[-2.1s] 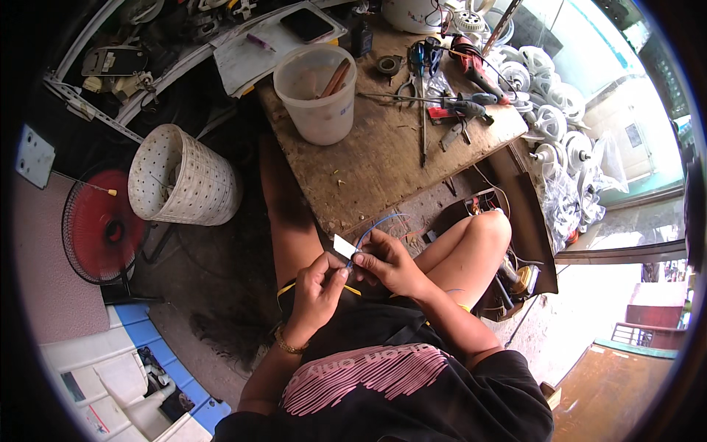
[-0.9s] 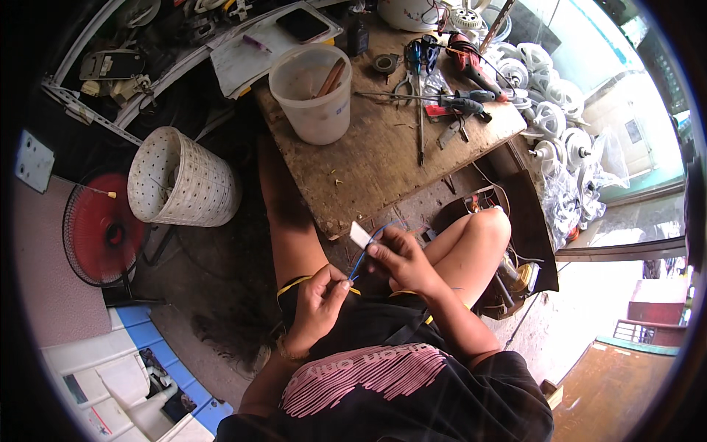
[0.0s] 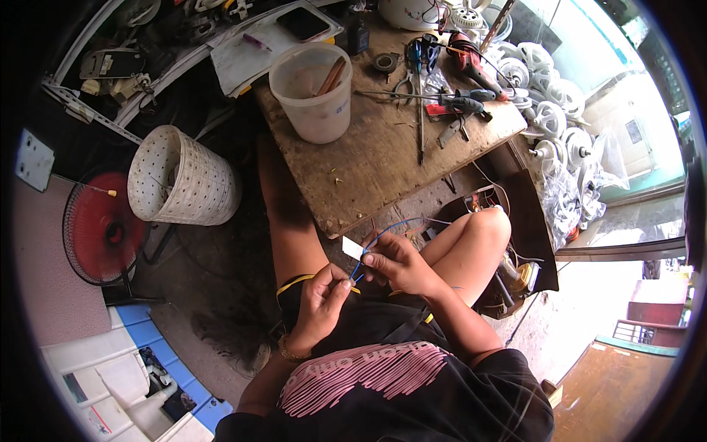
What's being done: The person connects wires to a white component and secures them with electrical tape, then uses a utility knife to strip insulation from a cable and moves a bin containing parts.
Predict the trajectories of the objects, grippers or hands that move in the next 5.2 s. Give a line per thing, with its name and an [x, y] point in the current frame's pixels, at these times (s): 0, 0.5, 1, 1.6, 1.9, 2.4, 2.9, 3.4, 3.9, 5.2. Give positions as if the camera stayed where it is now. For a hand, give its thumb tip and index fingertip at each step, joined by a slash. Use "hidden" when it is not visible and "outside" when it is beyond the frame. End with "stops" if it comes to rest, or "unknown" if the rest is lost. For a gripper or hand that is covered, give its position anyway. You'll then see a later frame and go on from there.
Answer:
red-handled knife: [365, 255] [372, 249] [382, 240] [390, 234] [395, 232] [433, 231] [398, 230] [410, 197] [363, 251] [355, 259]
blue-insulated copper wire: [369, 245] [369, 251] [377, 243] [379, 244] [380, 250] [355, 246] [353, 240] [360, 229] [365, 226] [361, 242]
left hand: [349, 280]/[346, 289] [348, 286]/[346, 294] [349, 290]/[347, 298] [349, 296]/[346, 302] [346, 300]/[343, 304] [343, 278]/[345, 283] [345, 264]/[348, 268] [334, 264]/[338, 271] [339, 254]/[341, 255] [341, 276]/[338, 278]
right hand: [365, 256]/[362, 253] [373, 249]/[373, 248] [382, 237]/[381, 240] [390, 230]/[386, 233] [396, 227]/[392, 230] [448, 191]/[411, 187] [383, 235]/[381, 206] [390, 204]/[398, 190] [360, 252]/[357, 243] [354, 258]/[353, 256]

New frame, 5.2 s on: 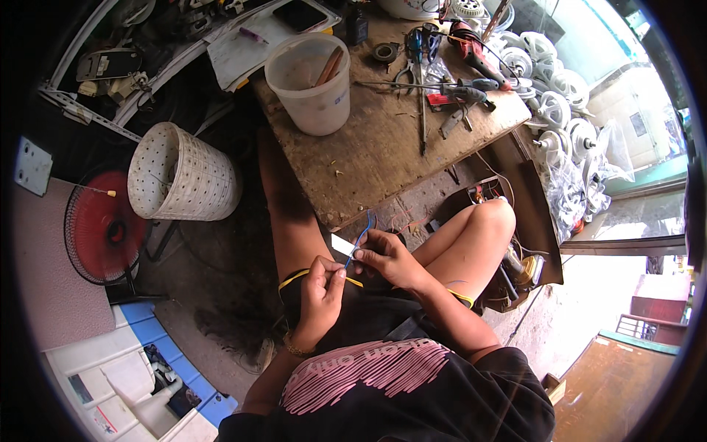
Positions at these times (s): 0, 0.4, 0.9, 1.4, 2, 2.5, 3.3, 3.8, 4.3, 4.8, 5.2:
red-handled knife: [356, 253] [380, 225] [368, 246] [358, 259] [360, 254] [365, 245] [380, 232] [382, 239] [391, 177] [371, 121] [355, 214]
blue-insulated copper wire: [362, 235] [364, 243] [363, 227] [362, 236] [364, 236] [365, 237] [370, 242] [361, 241] [369, 210] [357, 159] [342, 162]
left hand: [342, 270]/[339, 272] [342, 285]/[340, 288] [341, 274]/[340, 283] [344, 277]/[342, 287] [346, 284]/[342, 294] [341, 294]/[340, 302] [340, 304]/[335, 313] [347, 290]/[347, 296] [343, 252]/[344, 253] [340, 212]/[341, 212] [337, 217]/[338, 220]
right hand: [355, 251]/[354, 250] [380, 221]/[379, 224] [366, 247]/[359, 239] [356, 260]/[351, 256] [361, 252]/[357, 247] [367, 246]/[365, 243] [380, 226]/[380, 226] [383, 235]/[375, 233] [391, 174]/[389, 175] [373, 127]/[375, 117] [356, 208]/[354, 195]

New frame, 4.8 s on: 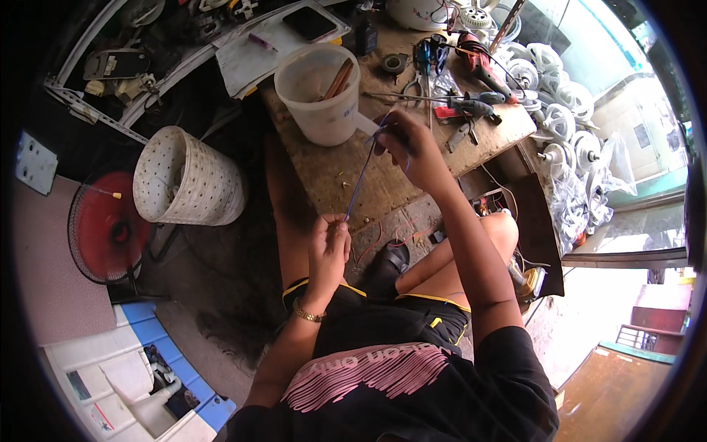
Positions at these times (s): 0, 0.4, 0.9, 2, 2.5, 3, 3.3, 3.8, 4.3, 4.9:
red-handled knife: [379, 135] [359, 224] [347, 233] [349, 234] [349, 240] [349, 233] [348, 229] [350, 225] [354, 216] [356, 213]
blue-insulated copper wire: [363, 172] [349, 173] [356, 183] [357, 186] [359, 189] [357, 192] [357, 191] [354, 195] [353, 199] [352, 203]
left hand: [346, 224]/[347, 224] [342, 228]/[343, 231] [342, 235]/[347, 230] [343, 244]/[346, 250] [343, 245]/[348, 248] [343, 254]/[342, 261] [341, 258]/[339, 264] [342, 260]/[340, 266] [341, 266]/[339, 272] [338, 274]/[336, 279]
right hand: [381, 141]/[383, 131] [361, 220]/[359, 207] [348, 235]/[347, 233] [350, 237]/[348, 235] [350, 243]/[347, 238] [350, 235]/[349, 234] [350, 232]/[349, 231] [350, 226]/[349, 225] [355, 218]/[353, 215] [356, 213]/[353, 207]

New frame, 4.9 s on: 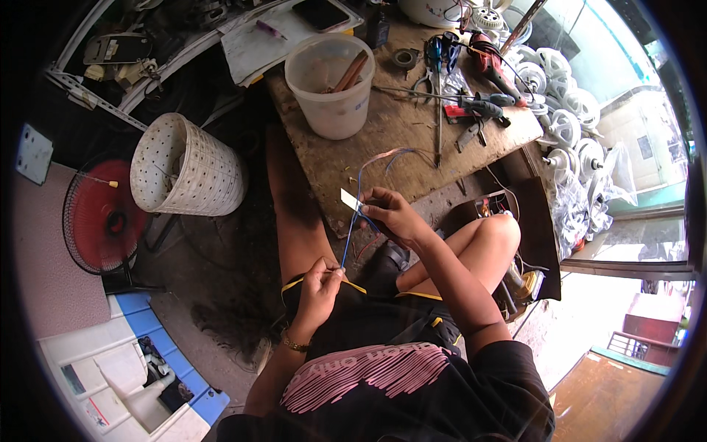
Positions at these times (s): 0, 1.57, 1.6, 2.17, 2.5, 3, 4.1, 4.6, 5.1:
red-handled knife: [363, 210] [406, 148] [402, 147] [412, 155] stops
blue-insulated copper wire: [358, 199] [321, 210] [321, 212] [336, 219] [347, 218] [343, 222] [329, 234] [377, 234] [426, 240]
blue insulation strip: hidden hidden hidden hidden hidden hidden hidden [297, 245] [271, 286]
left hand: [341, 271]/[339, 276] [329, 232]/[343, 223] [328, 236]/[343, 226] [305, 236]/[327, 232] [315, 229]/[324, 238] [309, 223]/[313, 231] [298, 221]/[307, 224] [240, 222]/[244, 234] [215, 261]/[221, 267]
right hand: [362, 209]/[358, 203] [386, 157]/[397, 126] [386, 156]/[395, 125] [363, 207]/[354, 199] [388, 220]/[377, 203] [388, 231]/[381, 220] [326, 242]/[324, 237] [452, 184]/[445, 207] [467, 180]/[466, 195]

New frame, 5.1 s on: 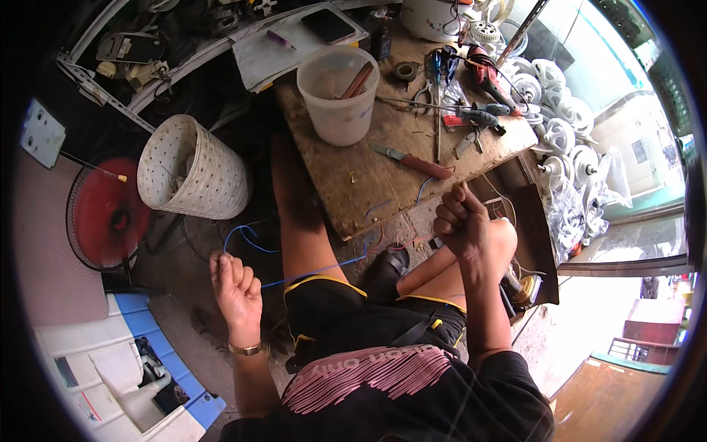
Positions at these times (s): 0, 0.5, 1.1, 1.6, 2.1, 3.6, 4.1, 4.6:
blue-insulated copper wire: [425, 239] [454, 229] [434, 217] [440, 182] [484, 178] [402, 217] [395, 210] [396, 211]
blue insulation strip: [276, 283] [248, 288] [380, 276] hidden hidden hidden hidden hidden
left hand: [223, 256]/[228, 262] [163, 273]/[168, 276] [400, 257]/[400, 253] [374, 219]/[369, 191] [403, 241]/[413, 222] [400, 240]/[390, 217] [383, 217]/[387, 224] [395, 229]/[402, 224]
right hand: [463, 182]/[463, 196] [535, 175]/[530, 184] [438, 199]/[441, 214] [444, 166]/[440, 172] [495, 155]/[483, 164] [409, 209]/[408, 209] [397, 194]/[397, 200] [417, 161]/[407, 174]

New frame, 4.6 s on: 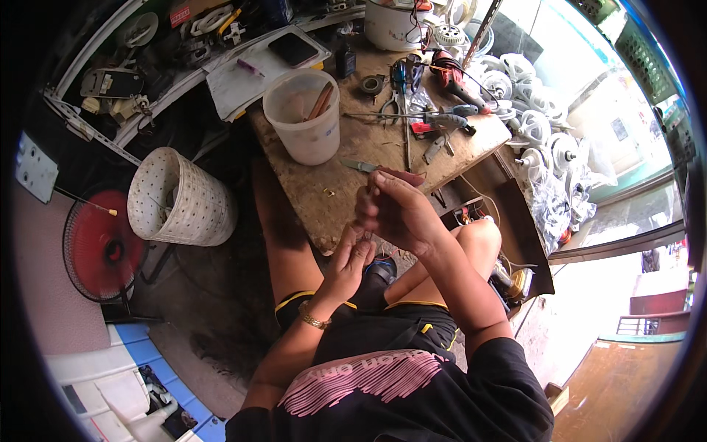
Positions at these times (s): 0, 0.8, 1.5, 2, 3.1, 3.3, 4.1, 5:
blue-insulated copper wire: [366, 221] [357, 238] [349, 233] [341, 238] [337, 230] [329, 233] [330, 243] [328, 255]
left hand: [368, 239]/[376, 233] [320, 224]/[324, 225] [336, 228]/[339, 231] [345, 245]/[336, 237] [327, 238]/[325, 244] [323, 239]/[321, 243] [331, 255]/[335, 252] [332, 262]/[332, 263]
right hand: [379, 172]/[371, 185] [392, 249]/[389, 250] [368, 231]/[370, 223] [345, 248]/[346, 240] [359, 227]/[352, 214] [346, 244]/[340, 235] [337, 247]/[332, 226] [348, 260]/[338, 240]

